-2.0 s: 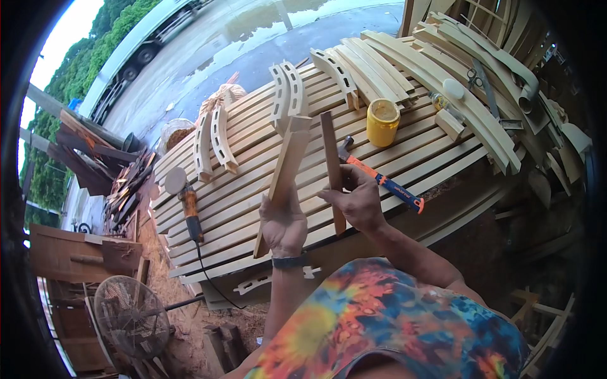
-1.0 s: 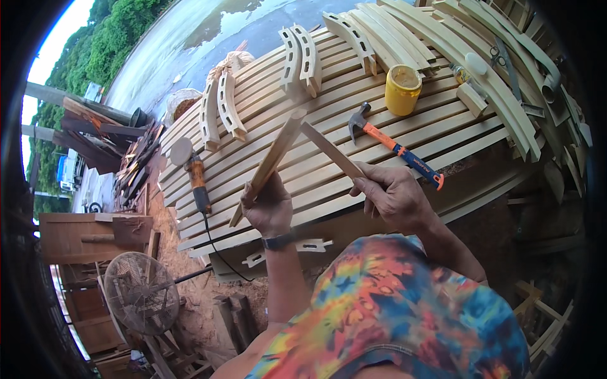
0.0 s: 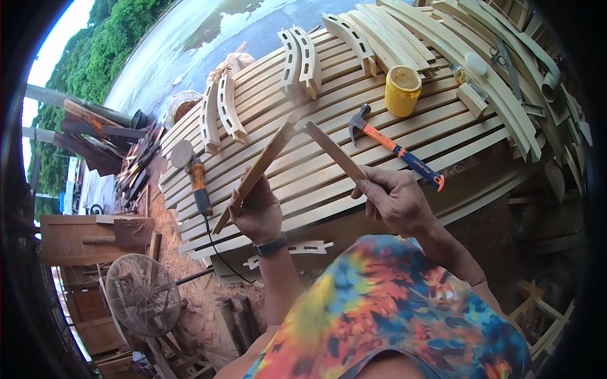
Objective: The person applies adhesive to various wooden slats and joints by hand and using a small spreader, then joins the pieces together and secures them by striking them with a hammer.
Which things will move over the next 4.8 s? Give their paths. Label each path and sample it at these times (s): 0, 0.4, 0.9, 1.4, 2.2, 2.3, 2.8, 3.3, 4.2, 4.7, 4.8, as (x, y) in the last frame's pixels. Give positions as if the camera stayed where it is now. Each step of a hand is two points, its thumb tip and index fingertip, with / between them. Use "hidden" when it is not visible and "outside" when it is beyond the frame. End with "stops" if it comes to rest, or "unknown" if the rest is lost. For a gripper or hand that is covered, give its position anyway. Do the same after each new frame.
flat wooden glue spreader: (345, 161) (342, 163) (347, 163) (345, 165) (409, 146) (398, 147) (380, 167) (375, 189) (421, 157) (446, 140) (446, 139)
pale wooden slat with tenons: (253, 176) (259, 174) (255, 175) (261, 175) (207, 277) (210, 280) (205, 293) (205, 287) (233, 291) (260, 283) (262, 283)
left hand: (232, 190)/(237, 179) (236, 195)/(241, 180) (234, 193)/(238, 180) (237, 193)/(242, 177) (191, 277)/(206, 247) (196, 275)/(209, 253) (195, 285)/(208, 258) (191, 283)/(202, 252) (251, 246)/(254, 250) (262, 244)/(266, 248) (264, 244)/(268, 247)
right hand: (361, 181)/(351, 178) (356, 183)/(347, 167) (366, 184)/(358, 179) (362, 181)/(358, 196) (407, 148)/(395, 143) (397, 150)/(385, 144) (380, 172)/(368, 165) (371, 197)/(362, 186) (396, 166)/(391, 154) (425, 153)/(417, 141) (426, 154)/(418, 142)

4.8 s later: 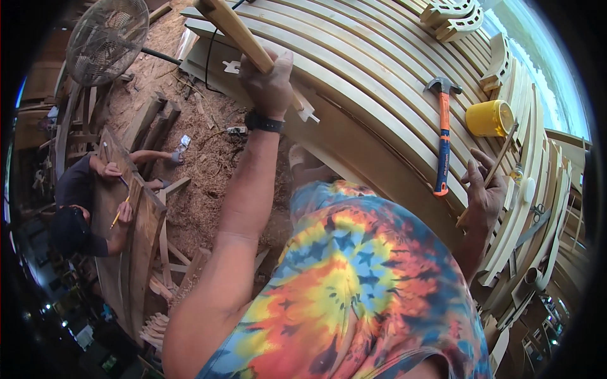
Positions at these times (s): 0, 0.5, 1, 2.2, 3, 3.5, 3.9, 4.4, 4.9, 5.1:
flat wooden glue spreader: (491, 174) (477, 149) (523, 149) (506, 160) (509, 151) (507, 142) (523, 159) (496, 183) (435, 178) (402, 167)
pale wooden slat with tenons: (258, 55) (264, 51) (267, 72) (270, 63) stops
pale wooden slat with tenons: hidden hidden hidden (524, 110) (524, 110) (522, 107) (536, 116) (451, 200) (265, 196) (260, 199)
left hand: (279, 50)/(277, 57) (290, 63)/(284, 71) (277, 98)/(261, 82) (412, 147)/(406, 137) (423, 158)/(421, 150) (434, 165)/(431, 157) (436, 150)/(436, 142) (465, 227)/(455, 106) (247, 191)/(239, 150) (241, 198)/(231, 162)
right hand: (470, 160)/(472, 148) (456, 141)/(454, 131) (514, 139)/(511, 133) (507, 147)/(504, 148) (507, 134)/(507, 143) (503, 131)/(502, 136) (522, 144)/(520, 143) (474, 203)/(473, 176) (428, 187)/(418, 167) (399, 193)/(392, 175)

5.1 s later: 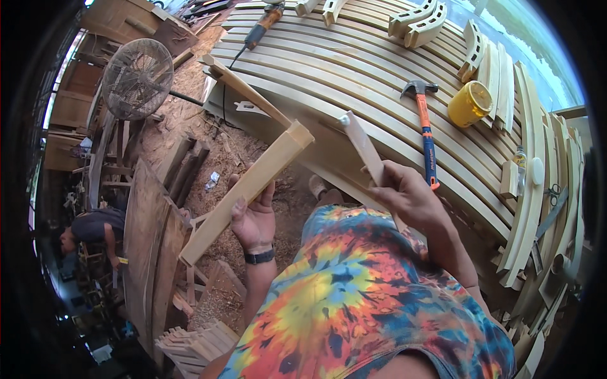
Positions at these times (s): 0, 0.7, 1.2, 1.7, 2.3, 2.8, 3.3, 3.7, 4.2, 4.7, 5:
flat wooden glue spreader: (374, 163) (343, 160) (346, 154) (338, 147) (357, 159) (370, 180) (355, 182) (401, 145) (444, 125) stops
pale wooden slat with tenons: (247, 190) (252, 177) (252, 174) (255, 187) (248, 197) (237, 197) (239, 188) (188, 199) (190, 118) (228, 85) (233, 81)
left hand: (240, 197)/(234, 172) (243, 190)/(240, 161) (240, 190)/(236, 163) (258, 195)/(243, 162) (263, 209)/(239, 173) (258, 203)/(234, 174) (237, 207)/(213, 175) (199, 188)/(196, 166) (195, 101)/(190, 106) (244, 77)/(238, 79) (249, 74)/(243, 77)
right hand: (374, 186)/(367, 173) (353, 179)/(343, 152) (355, 178)/(349, 146) (345, 176)/(347, 139) (362, 178)/(352, 160) (371, 189)/(362, 182) (355, 182)/(356, 191) (406, 163)/(397, 163) (434, 132)/(444, 130) (437, 139)/(442, 134) (437, 138)/(445, 132)

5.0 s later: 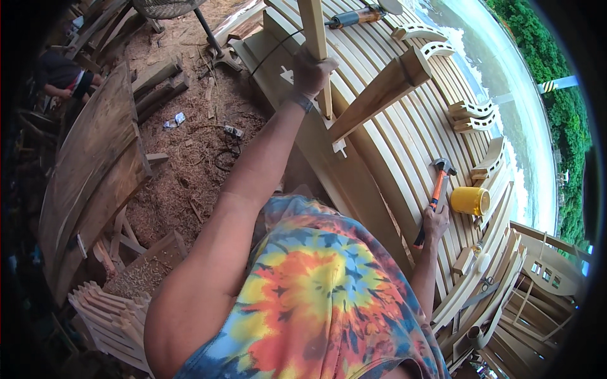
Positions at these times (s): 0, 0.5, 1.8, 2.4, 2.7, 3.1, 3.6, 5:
flat wooden glue spreader: (440, 197) (441, 199) (453, 219) (449, 211) (452, 218) (477, 245) (470, 228) (485, 248)
pale wooden slat with tenons: (317, 49) (328, 58) (366, 83) stops
pale wooden slat with tenons: hidden hidden hidden hidden hidden (506, 205) (493, 198) (443, 168)
left hand: (336, 55)/(328, 53) (340, 64)/(333, 58) (349, 64)/(332, 17) unknown
right hand: (431, 205)/(437, 203) (431, 205)/(441, 201) (442, 209)/(446, 208) (437, 202)/(440, 201) (442, 207)/(445, 206) (478, 234)/(478, 230) (473, 211)/(473, 216) (486, 239)/(487, 230)

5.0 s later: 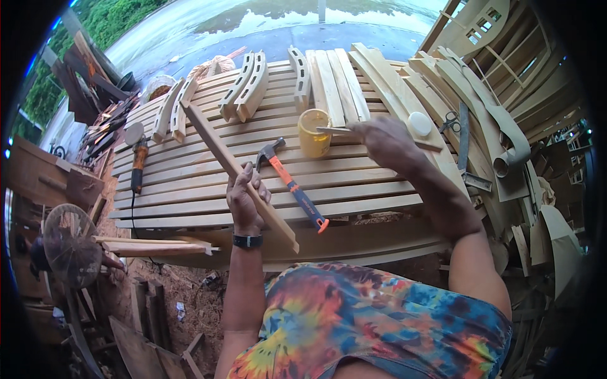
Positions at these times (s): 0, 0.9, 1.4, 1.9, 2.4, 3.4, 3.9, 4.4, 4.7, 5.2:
flat wooden glue spreader: (375, 136) (366, 119) (318, 135) (312, 137) (322, 135) (311, 143) (319, 135) (322, 144) (305, 147) (307, 159)
pale wooden slat with tenons: (242, 179) (246, 183) (250, 180) (251, 175) (253, 176) (249, 177) (247, 177) (243, 192) stops
left hand: (244, 165)/(250, 160) (233, 178)/(254, 167) (239, 188)/(263, 177) (249, 184)/(260, 181) (253, 187)/(260, 185) (248, 188)/(256, 184) (248, 189)/(253, 183) (242, 203)/(248, 199) stops
right hand: (361, 134)/(353, 126) (357, 121)/(351, 117) (312, 140)/(301, 126) (308, 140)/(295, 130) (318, 140)/(307, 128) (307, 148)/(296, 137) (317, 140)/(304, 128) (317, 147)/(307, 139) (302, 145)/(295, 136) (302, 157)/(295, 148)

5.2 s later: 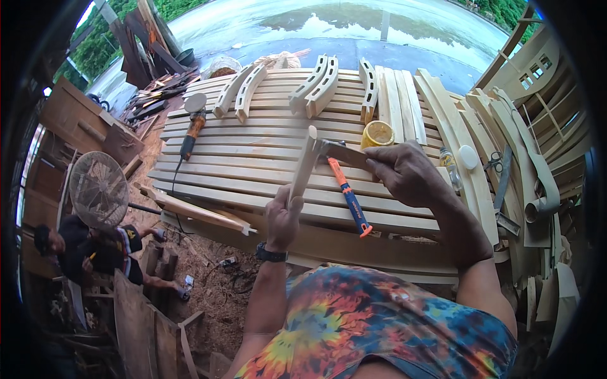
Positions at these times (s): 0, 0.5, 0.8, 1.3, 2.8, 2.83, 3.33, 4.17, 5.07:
flat wooden glue spreader: (375, 163) (382, 169) (376, 182) (347, 193) (359, 197) (358, 195) (351, 186) (407, 141) (426, 153)
pale wooden slat with tenons: (301, 180) (246, 225) (152, 294) (163, 277) (161, 196) (162, 196) (164, 188) (162, 197) (175, 194)
left hand: (300, 193)/(299, 190) (248, 257)/(253, 224) (120, 298)/(130, 271) (148, 268)/(155, 251) (146, 179)/(144, 180) (146, 178)/(144, 180) (161, 171)/(154, 171) (156, 199)/(151, 190) (166, 174)/(158, 174)
right hand: (372, 159)/(365, 151) (378, 159)/(369, 156) (376, 168)/(367, 167) (347, 181)/(342, 178) (360, 180)/(358, 174) (360, 179)/(358, 173) (353, 171)/(351, 168) (399, 142)/(407, 131) (370, 198)/(372, 178)

